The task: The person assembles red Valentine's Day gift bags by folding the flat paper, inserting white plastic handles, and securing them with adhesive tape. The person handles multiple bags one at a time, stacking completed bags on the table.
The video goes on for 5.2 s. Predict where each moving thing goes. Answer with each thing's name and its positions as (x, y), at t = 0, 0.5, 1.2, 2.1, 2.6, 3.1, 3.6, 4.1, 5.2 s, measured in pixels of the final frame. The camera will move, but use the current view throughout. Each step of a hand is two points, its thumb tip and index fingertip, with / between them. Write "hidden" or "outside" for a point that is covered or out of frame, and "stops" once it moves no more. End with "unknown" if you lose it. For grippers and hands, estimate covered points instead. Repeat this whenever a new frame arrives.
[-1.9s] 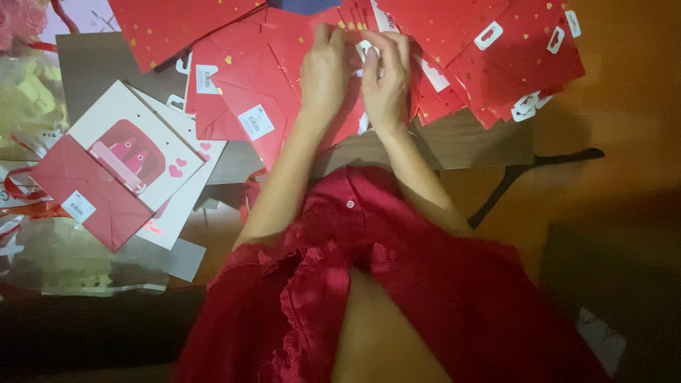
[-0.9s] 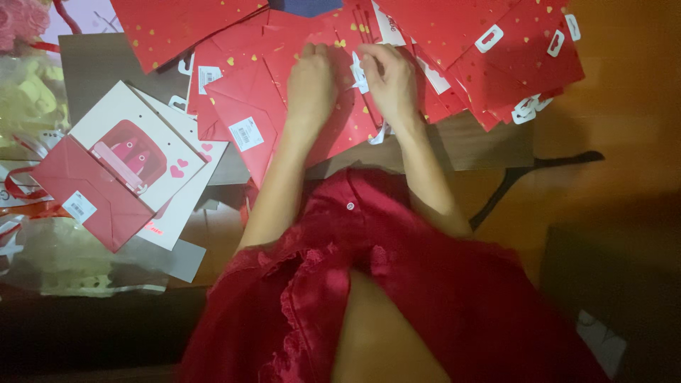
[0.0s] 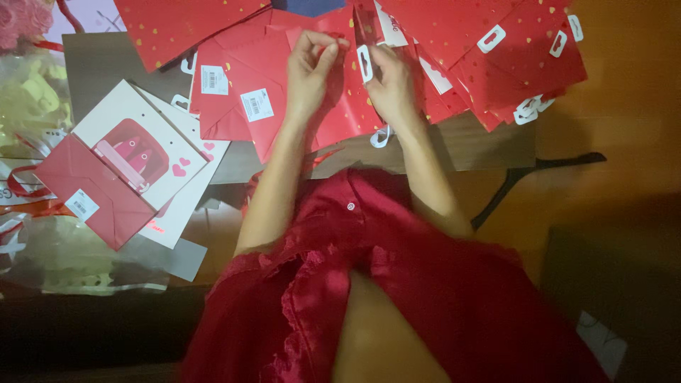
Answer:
white satin ribbon: (380, 137) (380, 137) (393, 113) (423, 75) (390, 83) (397, 27) stops
left hand: (336, 42)/(334, 39) (343, 48)/(346, 39) (344, 52)/(343, 53) (336, 49)/(334, 47) (332, 47)/(329, 46) (340, 50)/(337, 48) (341, 51)/(340, 48) (337, 51)/(335, 48) (312, 29)/(310, 28)
right hand: (367, 75)/(362, 52) (363, 64)/(353, 41) (382, 50)/(373, 40) (459, 14)/(450, 5) (393, 43)/(393, 18) (375, 49)/(355, 45) (349, 54)/(348, 49) (349, 61)/(352, 54) (345, 52)/(344, 51)

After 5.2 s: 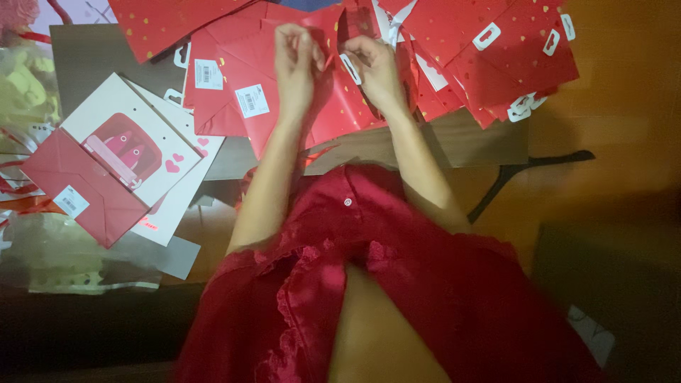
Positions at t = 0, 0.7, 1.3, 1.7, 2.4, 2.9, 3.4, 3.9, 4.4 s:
left hand: (308, 24)/(306, 23) (346, 53)/(338, 46) (341, 50)/(335, 44) (340, 51)/(336, 46) (341, 50)/(335, 36) (342, 50)/(338, 38) (343, 49)/(338, 40) (342, 50)/(340, 40) (324, 42)/(329, 32)
right hand: (340, 48)/(339, 47) (353, 49)/(352, 38) (355, 51)/(353, 41) (355, 52)/(353, 41) (357, 51)/(354, 41) (356, 50)/(355, 39) (349, 50)/(352, 44) (348, 50)/(350, 42) (382, 35)/(356, 33)

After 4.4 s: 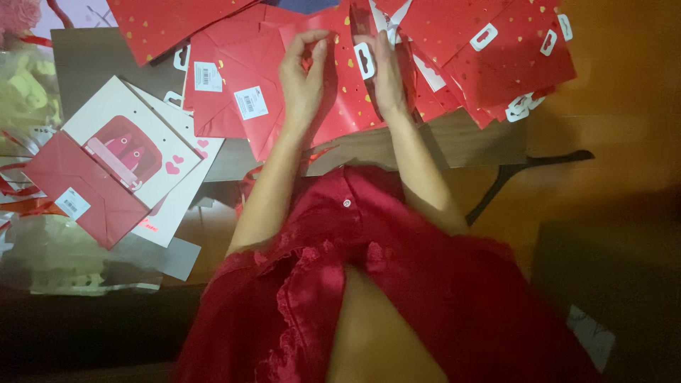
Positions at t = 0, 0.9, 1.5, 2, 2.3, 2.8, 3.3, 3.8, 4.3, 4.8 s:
red Valentine's gift bag with gold hearts: (303, 78) (373, 36) (459, 30) stops
red Valentine's gift bag with gold hearts: hidden (302, 88) (302, 88) (302, 88) (301, 83) (292, 84) (276, 84) (276, 78) (268, 72) (271, 71)
white satin ribbon: hidden hidden (357, 64) (357, 64) (353, 61) (345, 56) (313, 40) (347, 52) (325, 64) (308, 60)
left hand: (323, 44)/(328, 34) (307, 46)/(308, 37) (391, 106)/(390, 72) (349, 68)/(351, 65) (349, 69)/(352, 51) (336, 43)/(338, 36) (301, 21)/(306, 20) (349, 78)/(343, 59) (330, 53)/(331, 45) (331, 51)/(333, 53)
right hand: (380, 36)/(354, 35) (458, 37)/(456, 47) (557, 27)/outside (387, 48)/(380, 37) (363, 59)/(362, 35) (344, 74)/(349, 52) (337, 71)/(342, 58) (360, 58)/(356, 51) (357, 59)/(357, 39) (355, 61)/(345, 51)

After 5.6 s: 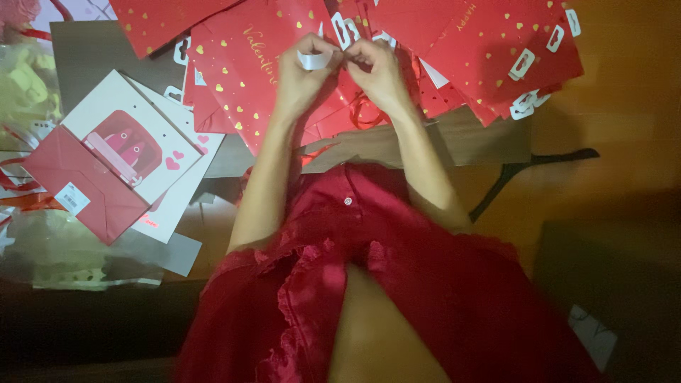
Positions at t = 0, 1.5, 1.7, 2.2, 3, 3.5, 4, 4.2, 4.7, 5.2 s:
red Valentine's gift bag with gold hearts: (275, 64) (275, 65) (275, 64) (278, 62) (290, 66) stops
left hand: (341, 52)/(337, 55) (325, 32)/(313, 7) (322, 51)/(320, 19) (323, 34)/(325, 34) (341, 49)/(339, 33) (342, 44)/(340, 38) stops
right hand: (344, 60)/(344, 56) (346, 49)/(348, 49) (346, 56)/(346, 49) (357, 45)/(351, 39) (356, 51)/(356, 28) (353, 49)/(352, 38) (348, 43)/(353, 35) (348, 44)/(354, 34) (348, 43)/(356, 21) (350, 48)/(355, 39)

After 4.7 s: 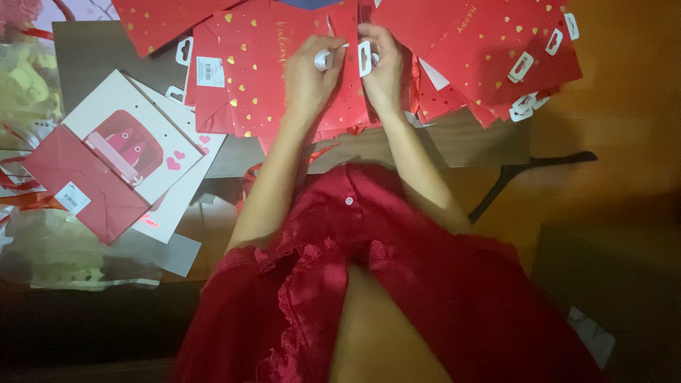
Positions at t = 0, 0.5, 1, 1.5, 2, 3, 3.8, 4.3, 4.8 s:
red Valentine's gift bag with gold hearts: (289, 68) (290, 68) (289, 68) (290, 68) (290, 68) (291, 68) (364, 43) (370, 35) (304, 33)
white satin ribbon: (322, 61) (322, 61) (321, 62) (325, 62) (321, 62) (314, 59) (302, 78) (386, 118) (362, 126)
left hand: (341, 49)/(341, 43) (340, 50)/(339, 43) (342, 50)/(340, 43) (343, 49)/(342, 44) (341, 49)/(341, 42) (335, 42)/(336, 36) (327, 56)/(327, 49) (378, 140)/(388, 106) (343, 96)/(346, 82)
right hand: (349, 45)/(357, 24) (351, 50)/(356, 41) (356, 49)/(358, 39) (357, 51)/(359, 41) (354, 47)/(357, 36) (373, 33)/(356, 36) (444, 47)/(431, 46) (456, 39)/(445, 29) (369, 93)/(364, 85)

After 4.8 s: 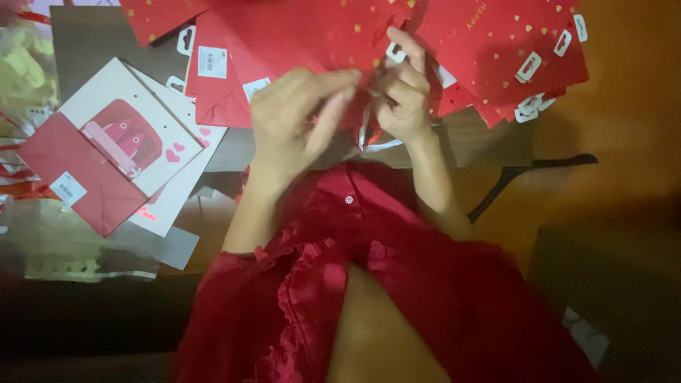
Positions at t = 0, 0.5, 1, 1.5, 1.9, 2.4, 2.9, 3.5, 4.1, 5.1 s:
red Valentine's gift bag with gold hearts: (309, 27) (303, 61) (309, 65) (300, 61) (302, 62) (301, 61) stops
red satin ribbon: hidden hidden (358, 89) (350, 81) (330, 59) (322, 45) (319, 43) (315, 39) (321, 53) (323, 57)
left hand: (349, 93)/(352, 79) (369, 83)/(352, 63) (367, 72)/(365, 77) (336, 83)/(353, 78) (340, 42)/outside (358, 63)/(354, 43) (353, 59)/(349, 53) (349, 54)/(345, 52) (342, 49)/(341, 45) (343, 48)/(341, 45)
right hand: (373, 89)/(368, 82) (384, 99)/(379, 105) (375, 86)/(384, 58) (366, 76)/(360, 49) (366, 75)/(375, 35) (383, 64)/(400, 24) (378, 66)/(376, 46) (365, 57)/(364, 49) (356, 46)/(358, 39) (364, 39)/(366, 35)

